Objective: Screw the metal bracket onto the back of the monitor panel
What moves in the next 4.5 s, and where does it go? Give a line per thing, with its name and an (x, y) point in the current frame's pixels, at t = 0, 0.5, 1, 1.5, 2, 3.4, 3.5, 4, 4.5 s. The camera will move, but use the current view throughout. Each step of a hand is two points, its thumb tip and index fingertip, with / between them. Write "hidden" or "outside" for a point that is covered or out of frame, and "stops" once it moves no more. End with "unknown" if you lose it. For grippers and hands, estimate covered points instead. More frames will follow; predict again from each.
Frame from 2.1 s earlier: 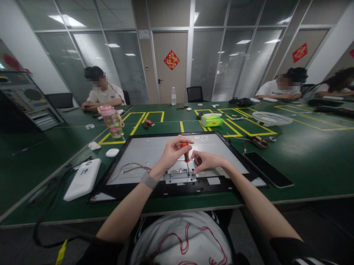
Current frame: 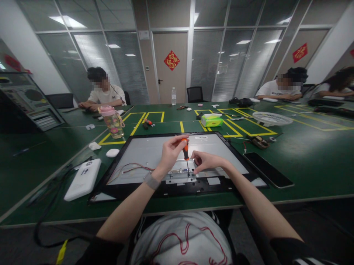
left hand: (186, 141)/(188, 138) (187, 142)/(186, 145) (182, 139)/(187, 140) (184, 139)/(191, 137) (187, 143)/(192, 141) (185, 142)/(192, 139) (183, 141)/(191, 137) (189, 143)/(190, 142) (188, 141)/(191, 139)

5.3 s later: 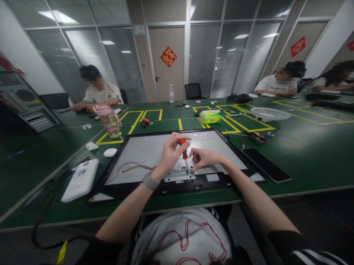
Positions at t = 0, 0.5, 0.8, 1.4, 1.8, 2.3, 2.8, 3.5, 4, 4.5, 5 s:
left hand: (189, 142)/(191, 140) (189, 143)/(190, 138) (181, 139)/(188, 133) (181, 138)/(186, 132) (186, 139)/(187, 137) (187, 140)/(188, 138) (185, 138)/(187, 138) (187, 140)/(188, 138) (185, 139)/(187, 135) stops

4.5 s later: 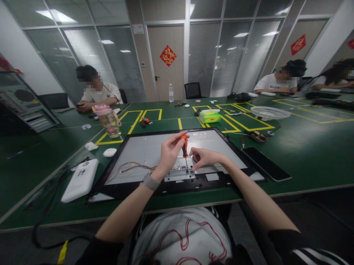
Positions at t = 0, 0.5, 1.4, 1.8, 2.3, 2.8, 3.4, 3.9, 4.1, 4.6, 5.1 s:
left hand: (184, 140)/(187, 133) (183, 139)/(186, 132) (186, 139)/(187, 136) (180, 137)/(186, 131) (184, 140)/(189, 137) (186, 141)/(189, 138) (189, 142)/(189, 139) (184, 138)/(189, 137) (185, 138)/(189, 137) (188, 141)/(187, 141) (184, 139)/(188, 140)

